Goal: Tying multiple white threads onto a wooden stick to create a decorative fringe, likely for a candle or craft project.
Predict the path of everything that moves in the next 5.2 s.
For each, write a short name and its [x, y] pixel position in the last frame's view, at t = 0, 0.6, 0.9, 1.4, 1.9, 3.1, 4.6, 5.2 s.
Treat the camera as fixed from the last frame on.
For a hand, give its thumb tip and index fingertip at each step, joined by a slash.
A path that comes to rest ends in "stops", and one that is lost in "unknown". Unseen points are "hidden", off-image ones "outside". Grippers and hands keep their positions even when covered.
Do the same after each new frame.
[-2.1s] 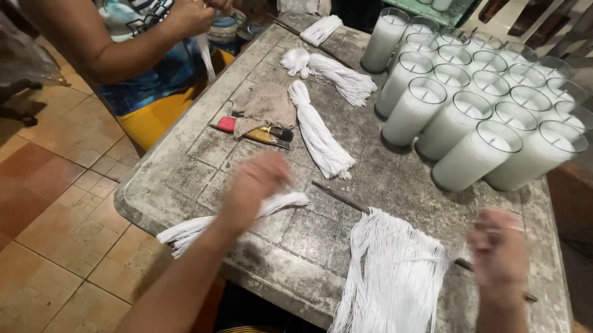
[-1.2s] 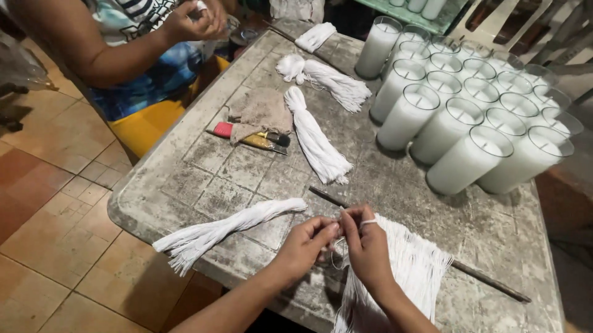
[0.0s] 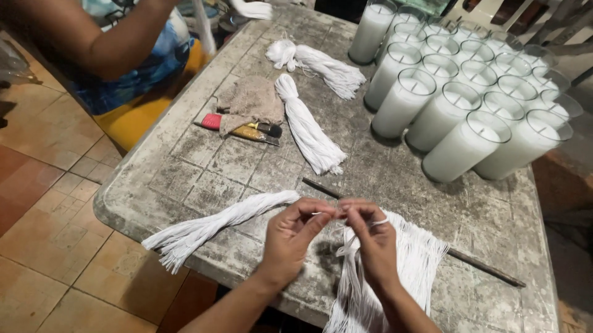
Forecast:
white thread strand: [339, 216] [335, 235] [333, 238] [333, 234] [395, 219] [314, 207] [345, 238] [330, 236]
left hand: [329, 218]/[333, 212] [336, 233]/[324, 211] [331, 229]/[321, 215] [330, 230]/[322, 220] [288, 222]/[291, 210] [307, 233]/[317, 233] [347, 293]/[345, 297] [331, 211]/[327, 214]
right hand: [350, 212]/[344, 213] [339, 225]/[335, 223] [335, 225]/[331, 224] [334, 219]/[334, 227] [446, 195]/[445, 195] [314, 201]/[311, 199] [354, 205]/[353, 199] [339, 215]/[339, 212]

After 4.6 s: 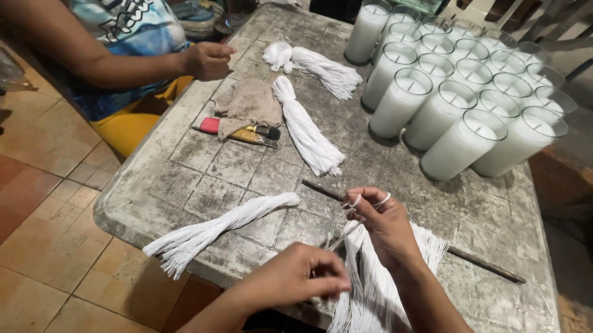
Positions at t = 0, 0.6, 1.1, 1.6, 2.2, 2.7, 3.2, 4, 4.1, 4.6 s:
white thread strand: [344, 233] [329, 232] [334, 229] [341, 225] [329, 233] [333, 236] [331, 233] [328, 231] [328, 231] [331, 225]
left hand: [347, 288]/[345, 291] [330, 207]/[325, 210] [337, 212]/[336, 203] [343, 216]/[340, 211] [320, 206]/[318, 206] [323, 204]/[319, 207] [328, 232]/[326, 237] [322, 211]/[318, 211] [331, 218]/[323, 208] [330, 219]/[327, 215]
right hand: [351, 201]/[351, 196] [338, 211]/[337, 208] [343, 206]/[340, 210] [350, 206]/[346, 217] [341, 214]/[344, 221] [326, 214]/[324, 205] [327, 219]/[334, 214] [342, 196]/[339, 205] [344, 194]/[334, 202] [351, 186]/[324, 188]

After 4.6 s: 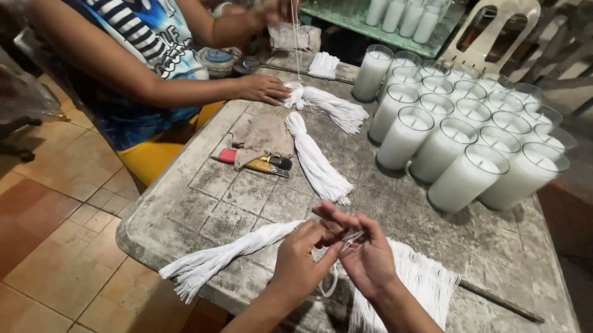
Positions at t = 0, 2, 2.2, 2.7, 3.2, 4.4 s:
long white thread bundle: [232, 250] [232, 250] [232, 250] [244, 239] [240, 236] [236, 240]
white thread strand: [340, 250] hidden [366, 275] hidden hidden hidden
left hand: [339, 244]/[336, 240] [322, 251]/[324, 247] [356, 274]/[369, 275] [296, 220]/[296, 216] [289, 218]/[291, 219] [281, 214]/[287, 214]

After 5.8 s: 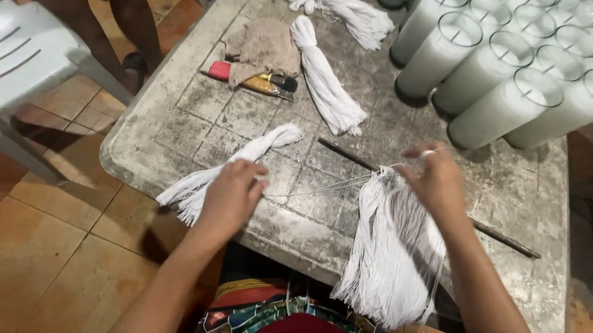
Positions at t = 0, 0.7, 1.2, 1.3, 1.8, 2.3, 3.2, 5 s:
white thread strand: [329, 188] [303, 193] [307, 192] [306, 192] [305, 192] [310, 186] [300, 187] [339, 188]
left hand: [267, 189]/[270, 182] [274, 207]/[267, 207] [289, 199]/[282, 201] [286, 199]/[280, 200] [284, 199]/[280, 197] [290, 195]/[286, 195] [276, 198]/[270, 196] [285, 206]/[282, 205]
right hand: [396, 170]/[401, 160] [321, 192]/[329, 188] stops

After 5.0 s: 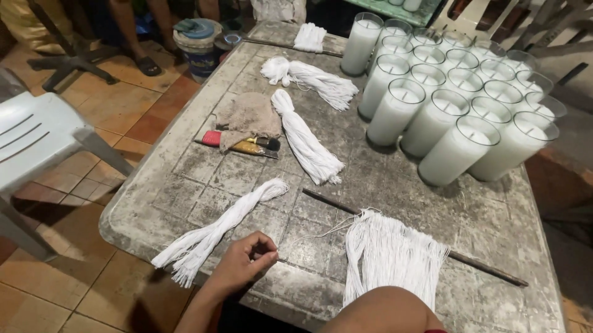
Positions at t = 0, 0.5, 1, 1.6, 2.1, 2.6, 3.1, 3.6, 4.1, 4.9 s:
white thread strand: [324, 233] [325, 231] [315, 237] [299, 243] [331, 205] [301, 214] [296, 230] [304, 241] [317, 243] [317, 241]
left hand: [276, 256]/[273, 255] [276, 255]/[274, 253] [276, 254]/[274, 252] [294, 246]/[296, 242] [302, 212]/[314, 224] [299, 218]/[296, 216] [296, 233]/[305, 235] [299, 234]/[298, 224] [312, 223]/[311, 226] [297, 216]/[301, 219]

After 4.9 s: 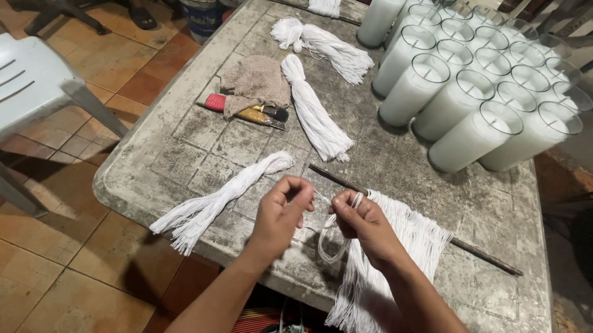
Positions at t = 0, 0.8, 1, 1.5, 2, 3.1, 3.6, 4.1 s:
white thread strand: [326, 220] [333, 223] [331, 227] [337, 215] [346, 216] [336, 232] [353, 221] [364, 224]
left hand: [308, 194]/[311, 197] [330, 220]/[332, 228] [329, 227]/[324, 232] [333, 205]/[330, 205] [335, 214]/[331, 215] [346, 205]/[346, 203] [350, 211]/[357, 213] [356, 217]/[358, 220]
right hand: [338, 201]/[331, 210] [340, 201]/[339, 202] [338, 205]/[337, 201] [353, 196]/[347, 196] [377, 183]/[362, 187] [363, 196]/[328, 201] [374, 190]/[334, 181] [378, 197]/[348, 187]

